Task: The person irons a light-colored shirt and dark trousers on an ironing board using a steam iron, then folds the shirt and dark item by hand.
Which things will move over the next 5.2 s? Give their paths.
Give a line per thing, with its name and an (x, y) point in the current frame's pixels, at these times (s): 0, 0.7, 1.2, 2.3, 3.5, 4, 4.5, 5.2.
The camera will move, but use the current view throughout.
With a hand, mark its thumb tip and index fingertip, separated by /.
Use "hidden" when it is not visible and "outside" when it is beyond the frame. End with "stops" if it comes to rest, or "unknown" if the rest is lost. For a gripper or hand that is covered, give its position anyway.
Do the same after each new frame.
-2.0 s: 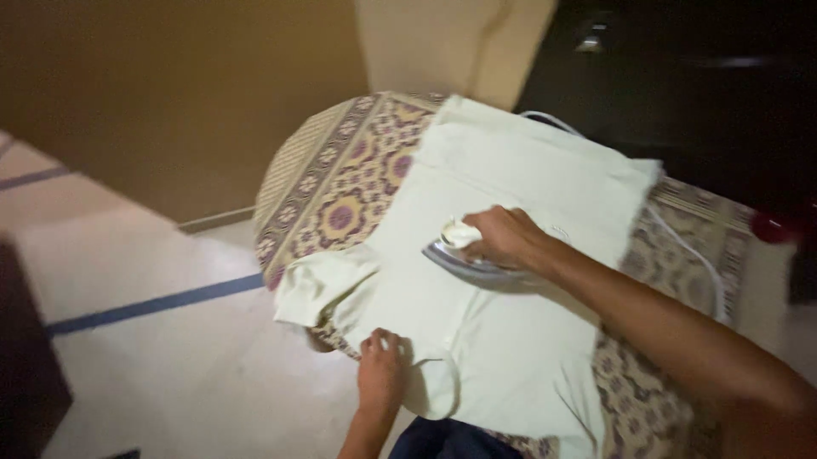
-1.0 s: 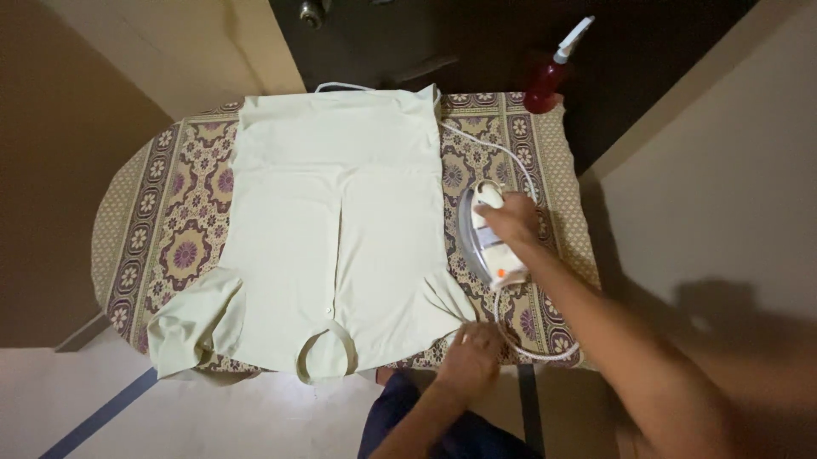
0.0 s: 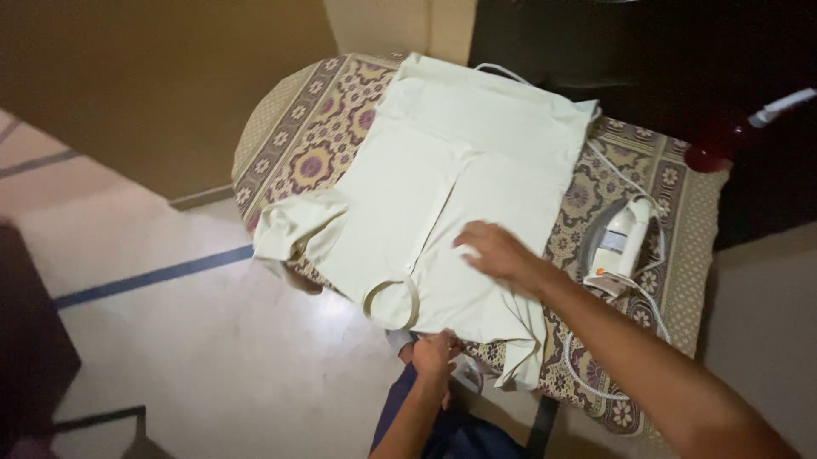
cream collared shirt: (447, 210) (455, 181) (428, 193) outside outside hidden outside outside
left hand: (449, 332)/(453, 338) (468, 318)/(470, 323) (435, 339)/(436, 343) outside outside unknown
right hand: (467, 260)/(459, 250) (316, 262)/(312, 263) (294, 251)/(297, 252) outside outside unknown

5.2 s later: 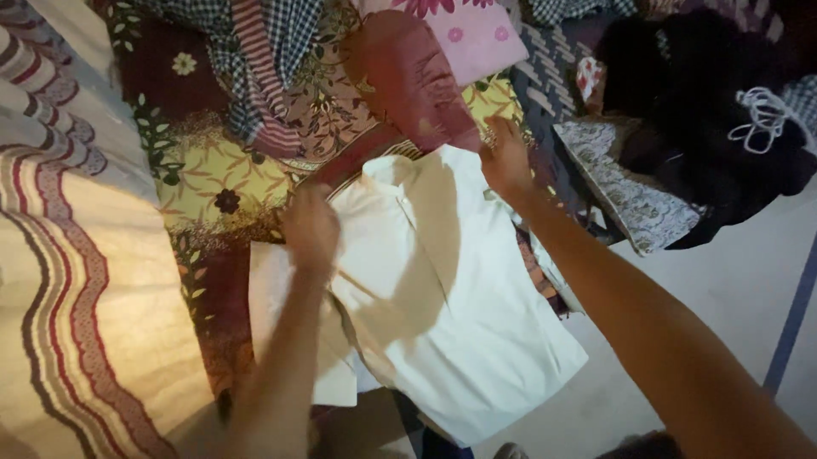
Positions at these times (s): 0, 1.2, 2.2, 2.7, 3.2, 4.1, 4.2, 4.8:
cream collared shirt: (440, 287) (398, 261) (449, 311) (385, 303) stops
left hand: (324, 205)/(318, 190) (362, 349)/(354, 341) (373, 414)/(361, 393) outside outside outside/(737, 448) outside/(705, 419) (645, 379)/(641, 347)
right hand: (486, 144)/(488, 116) (546, 306)/(551, 302) outside/(601, 447) outside outside outside outside (702, 432)/(744, 410)

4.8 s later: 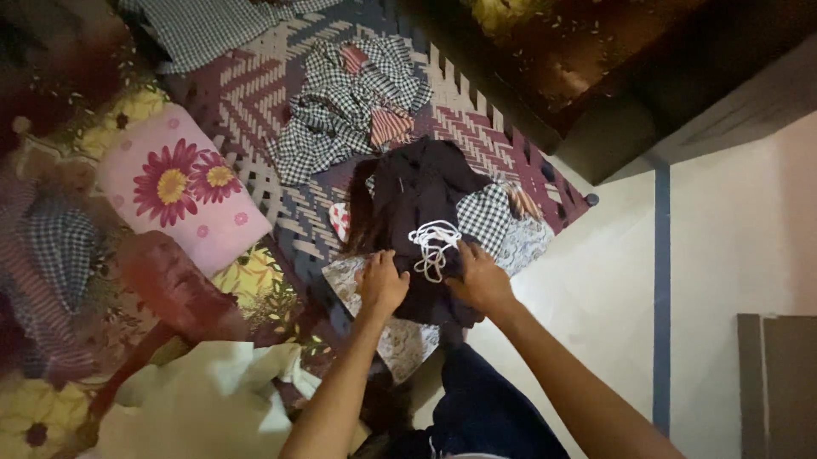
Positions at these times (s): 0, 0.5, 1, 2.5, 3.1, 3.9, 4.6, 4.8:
dark trousers: (428, 274) (423, 271) (428, 251) (322, 328) (276, 347) outside outside outside
white drawstring: hidden hidden hidden (297, 246) (229, 272) (221, 444) outside outside
white drawstring: (434, 246) (426, 244) (448, 225) (234, 203) (234, 203) (234, 203) (234, 203) hidden
left hand: (406, 274)/(390, 251) (418, 244)/(400, 226) (395, 239)/(383, 239) (232, 335)/(269, 336) (231, 281)/(207, 278) (218, 450)/(216, 441) outside outside
right hand: (450, 282)/(463, 240) (437, 264)/(442, 229) (467, 223)/(467, 226) (312, 251)/(295, 240) (260, 265)/(209, 238) (228, 439)/(219, 433) outside outside

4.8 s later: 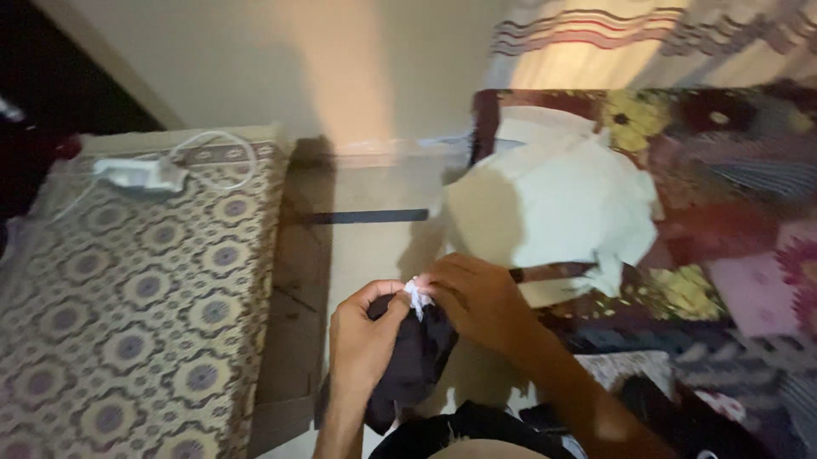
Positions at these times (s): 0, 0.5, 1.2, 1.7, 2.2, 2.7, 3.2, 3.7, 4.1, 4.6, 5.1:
dark trousers: (411, 357) (207, 375) (31, 393) (28, 342) (40, 356) (49, 377) (31, 400) (10, 406) (31, 397) (68, 392) (77, 382)
white drawstring: (416, 296) (141, 317) outside outside outside outside outside outside outside outside outside
left hand: (405, 296)/(405, 296) (190, 316)/(188, 317) (9, 340)/outside outside outside outside outside outside outside outside outside
right hand: (427, 294)/(420, 281) (192, 323)/(174, 304) outside outside (22, 345)/(24, 349) outside outside outside outside (46, 362)/(72, 354) (13, 314)/(46, 314)

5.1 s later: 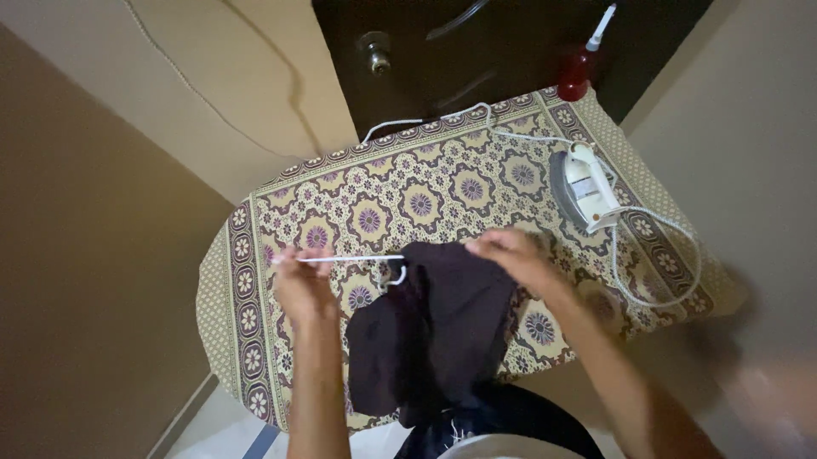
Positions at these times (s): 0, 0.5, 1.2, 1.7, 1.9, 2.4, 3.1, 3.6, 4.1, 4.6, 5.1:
dark trousers: (434, 331) (456, 317) (463, 317) (483, 312) (488, 320) (477, 323) (472, 337) (462, 311) (451, 326) (452, 314) (455, 307)
white drawstring: (351, 259) (321, 301) (313, 311) (325, 261) (317, 283) (309, 299) (298, 300) stops
left hand: (290, 254)/(295, 247) (228, 296)/(242, 294) (434, 269)/(420, 270) (191, 265)/(211, 264) (191, 291)/(203, 288) (434, 268)/(430, 258) (454, 288)/(446, 288) (388, 275)/(394, 304) (404, 281)/(406, 298) (369, 282)/(361, 304) (356, 288)/(367, 293)
right hand: (471, 248)/(475, 256) (505, 223)/(505, 217) (475, 244)/(475, 245) (527, 223)/(527, 223) (519, 242)/(517, 244) (461, 252)/(463, 255) (445, 269)/(444, 274) (496, 229)/(491, 244) (442, 296)/(432, 260) (477, 260)/(497, 263) (494, 244)/(500, 236)

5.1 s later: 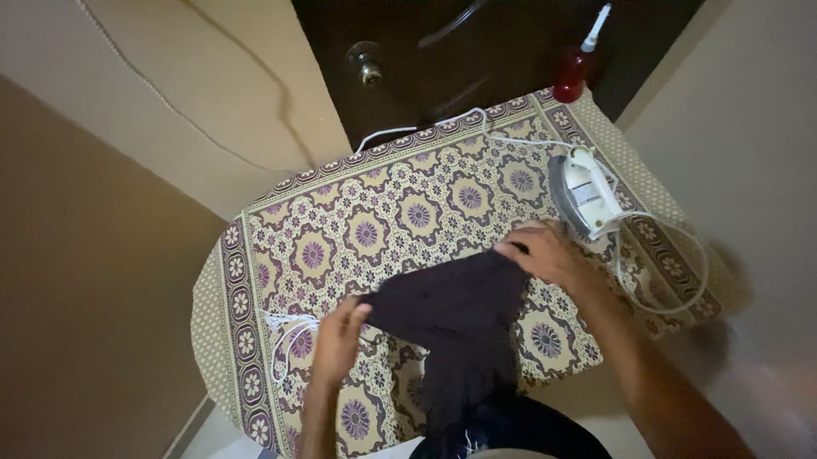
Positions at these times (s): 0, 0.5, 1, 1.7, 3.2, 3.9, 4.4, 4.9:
dark trousers: (462, 319) (469, 322) (479, 326) (476, 320) (479, 330) (485, 333) (480, 335) (480, 337)
white drawstring: (288, 337) (294, 334) (313, 330) (307, 338) (303, 337) (310, 333) (304, 325) (309, 334)
left hand: (359, 305)/(371, 309) (362, 310)/(360, 303) (284, 322)/(282, 333) (397, 285)/(394, 304) (413, 290)/(409, 279) (399, 276)/(403, 276) (325, 288)/(326, 282) (427, 307)/(417, 322)
right hand: (499, 250)/(504, 241) (473, 275)/(475, 275) (499, 273)/(510, 260) (489, 255)/(498, 247) (465, 285)/(488, 274) (456, 284)/(459, 270) (473, 310)/(465, 278) (476, 297)/(472, 280)

